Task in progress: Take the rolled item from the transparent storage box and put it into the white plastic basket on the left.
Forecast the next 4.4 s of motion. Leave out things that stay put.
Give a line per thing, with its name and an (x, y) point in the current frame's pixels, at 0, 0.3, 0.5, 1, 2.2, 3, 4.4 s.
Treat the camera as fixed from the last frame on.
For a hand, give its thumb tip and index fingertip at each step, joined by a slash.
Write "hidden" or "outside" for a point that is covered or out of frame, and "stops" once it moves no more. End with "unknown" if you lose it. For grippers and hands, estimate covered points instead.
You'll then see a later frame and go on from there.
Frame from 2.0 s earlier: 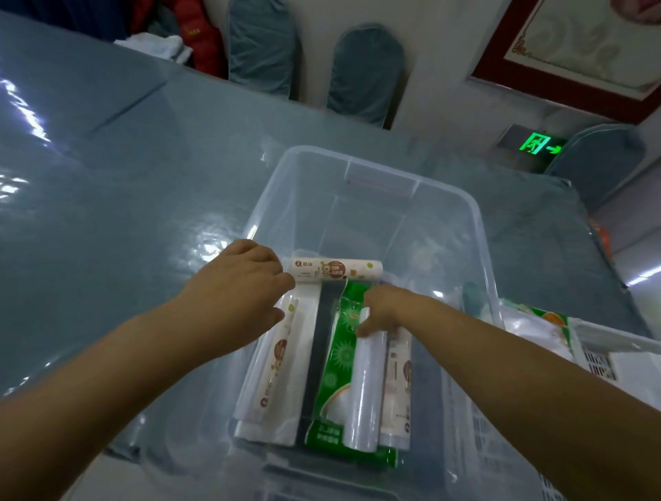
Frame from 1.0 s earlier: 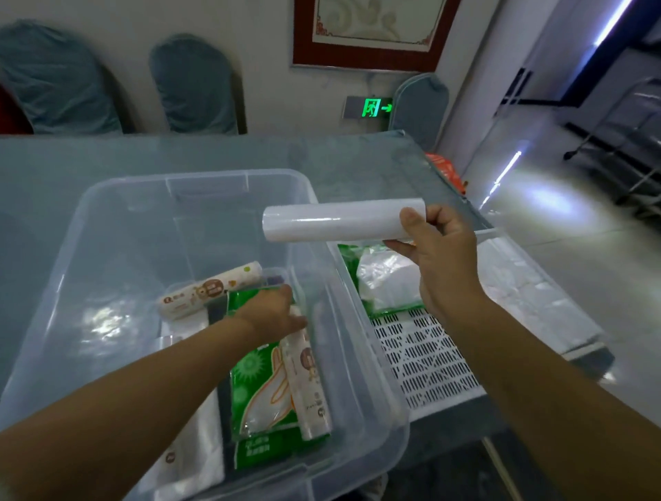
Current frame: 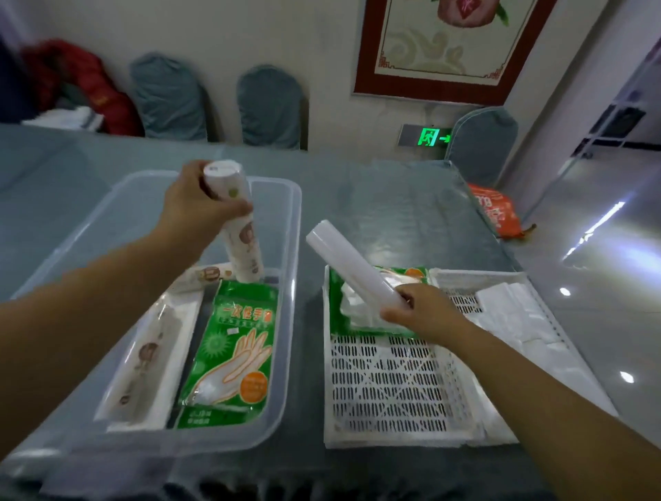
plain white plastic roll: (359, 271) (386, 348) (379, 348) (411, 349) (387, 342) stops
roll with cartoon label: (238, 222) (330, 140) (399, 212) (397, 341) (407, 371) (390, 368) (390, 368)
roll with cartoon label: (139, 359) (139, 359) (139, 359) (139, 359) (139, 359) hidden (142, 291)
left hand: (252, 204)/(226, 175) (347, 110)/(313, 44) (424, 180)/(396, 144) (437, 329)/(427, 312) (399, 384)/(396, 365) (215, 280)/(213, 270) (104, 349)/(109, 283)
right hand: (376, 314)/(390, 310) (422, 362)/(419, 337) (419, 361)/(418, 334) (442, 340)/(440, 325) (441, 334)/(431, 330) (311, 242)/(298, 243) (159, 297)/(159, 265)

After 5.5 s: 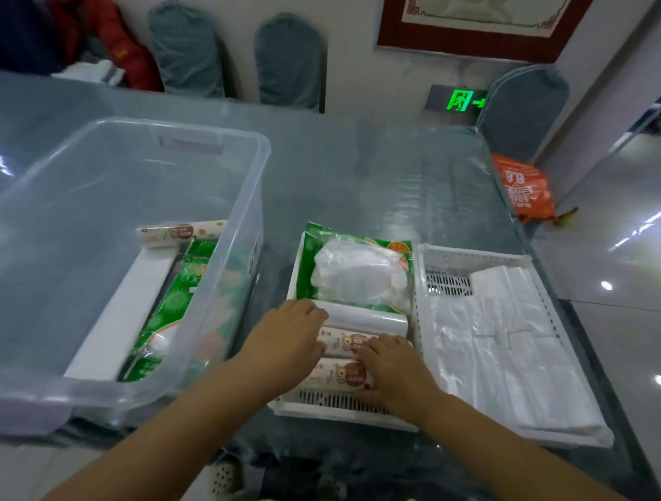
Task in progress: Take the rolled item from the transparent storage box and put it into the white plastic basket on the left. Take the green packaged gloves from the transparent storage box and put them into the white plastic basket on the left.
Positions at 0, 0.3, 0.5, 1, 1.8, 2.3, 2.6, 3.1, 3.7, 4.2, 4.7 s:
plain white plastic roll: (356, 318) (360, 319) (354, 319) (352, 332) stops
roll with cartoon label: (346, 343) (349, 343) (352, 345) (352, 361) stops
roll with cartoon label: (336, 374) (344, 370) (351, 377) (353, 399) (350, 392) stops
green glove packet: (186, 310) (186, 310) (186, 310) (186, 310) (186, 310) (183, 313) (187, 304) (90, 224) (229, 88) (435, 208) (423, 238)
left hand: (328, 337)/(332, 307) (330, 343)/(328, 297) (344, 343)/(335, 299) (343, 353)/(336, 312) (96, 236)/(98, 244) (1, 243)/(21, 250) (4, 245)/(30, 241) (40, 201)/(42, 206) (140, 91)/(130, 105) (358, 209)/(355, 192) (352, 273)/(356, 242)
right hand: (349, 399)/(355, 362) (354, 372)/(361, 351) (361, 347)/(366, 313) (362, 347)/(367, 328) (169, 201)/(183, 211) (148, 295)/(133, 292) (158, 286)/(154, 283) (77, 199)/(81, 185) (237, 148)/(240, 146) (437, 209)/(435, 201) (439, 228)/(439, 230)

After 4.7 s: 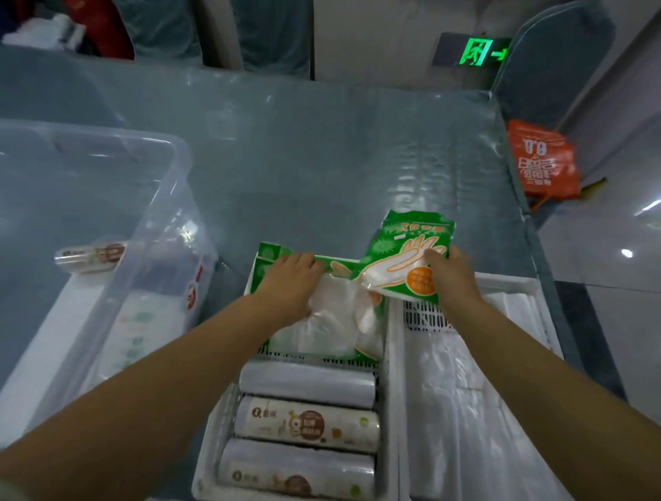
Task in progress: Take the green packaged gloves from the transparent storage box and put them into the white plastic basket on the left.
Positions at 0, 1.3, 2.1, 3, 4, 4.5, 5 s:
green glove packet: (406, 256) (290, 265) (311, 267) (304, 265) (283, 285) outside outside
green packet with loose clear gloves: (325, 310) (319, 328) (325, 325) (324, 326) (314, 333) (283, 342) (283, 342)
transparent storage box: (93, 279) (93, 279) (93, 279) (93, 279) (93, 279) (93, 279) (139, 292)
left hand: (312, 309)/(319, 268) (289, 345)/(299, 319) (304, 304)/(311, 284) (303, 358)/(317, 297) (300, 320)/(294, 265) outside outside
right hand: (423, 252)/(424, 252) (322, 258)/(318, 258) (342, 251)/(343, 252) (336, 290)/(345, 282) (345, 310)/(342, 280) (145, 294)/(131, 278) (34, 328)/(62, 312)

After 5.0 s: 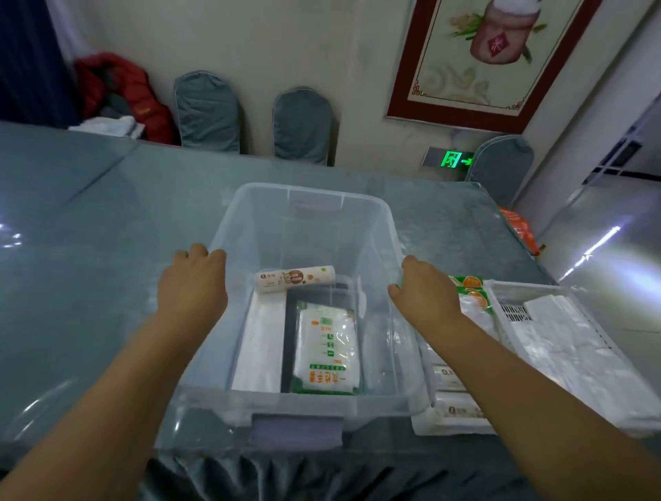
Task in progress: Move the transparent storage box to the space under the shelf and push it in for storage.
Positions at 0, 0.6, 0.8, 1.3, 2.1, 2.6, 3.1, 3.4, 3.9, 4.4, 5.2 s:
transparent storage box: (302, 310) (349, 272) (430, 258) outside outside outside outside outside outside outside (659, 192)
left hand: (206, 282)/(215, 262) (268, 234)/(288, 188) (399, 229)/(421, 175) outside outside outside outside outside outside outside outside
right hand: (394, 280)/(405, 273) (484, 271)/(498, 256) (648, 296)/outside outside outside outside outside outside outside outside outside

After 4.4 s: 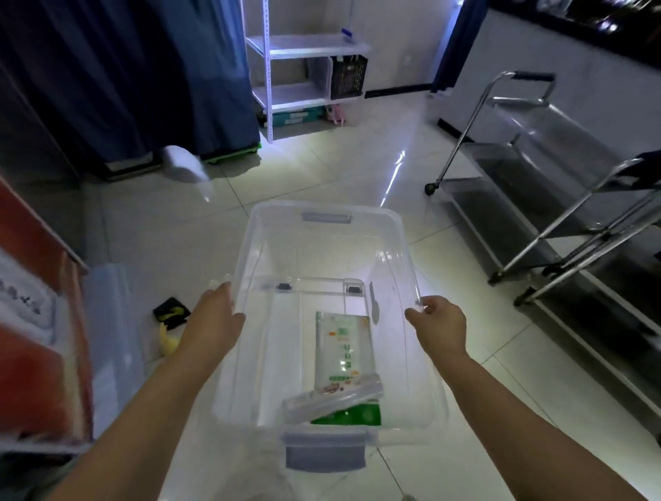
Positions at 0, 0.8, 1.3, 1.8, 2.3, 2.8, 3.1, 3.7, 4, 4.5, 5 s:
transparent storage box: (325, 325) (338, 136) (330, 91) (332, 64) (328, 55) (314, 65) (306, 74) (297, 82) (293, 80) (293, 79) (294, 73)
left hand: (239, 312)/(231, 297) (292, 118)/(289, 116) (295, 74)/(292, 73) (303, 52)/(301, 50) (307, 47)/(303, 46) (293, 59)/(292, 58) (287, 69)/(285, 68) (280, 75)/(278, 74) (281, 79)/(279, 81) (282, 78)/(282, 80) (289, 72)/(283, 72)
right hand: (409, 312)/(415, 302) (378, 126)/(381, 121) (361, 77)/(365, 77) (360, 52)/(364, 53) (352, 46)/(354, 47) (332, 55)/(334, 56) (323, 64)/(324, 66) (311, 73)/(312, 74) (305, 70)/(309, 69) (308, 72)/(309, 72) (326, 61)/(330, 59)

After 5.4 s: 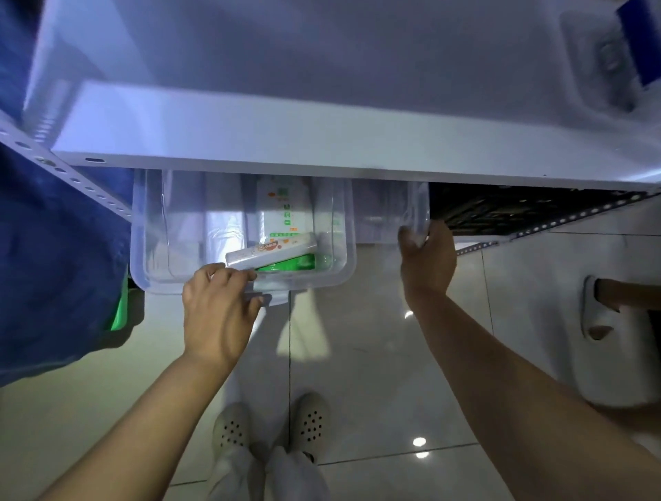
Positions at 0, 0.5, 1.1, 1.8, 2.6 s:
transparent storage box: (246, 229) (240, 233) (242, 235) (227, 231) (233, 208)
transparent box lid: (413, 212) (346, 238) (261, 241) (238, 223) (238, 190)
left hand: (253, 304)/(247, 285) (229, 283)/(235, 276) (165, 268)/(158, 275) (132, 264)/(123, 272) (155, 205)/(137, 219)
right hand: (404, 228)/(417, 234) (292, 274)/(327, 274) (226, 314)/(215, 296) (254, 285)/(249, 261) (284, 226)/(277, 222)

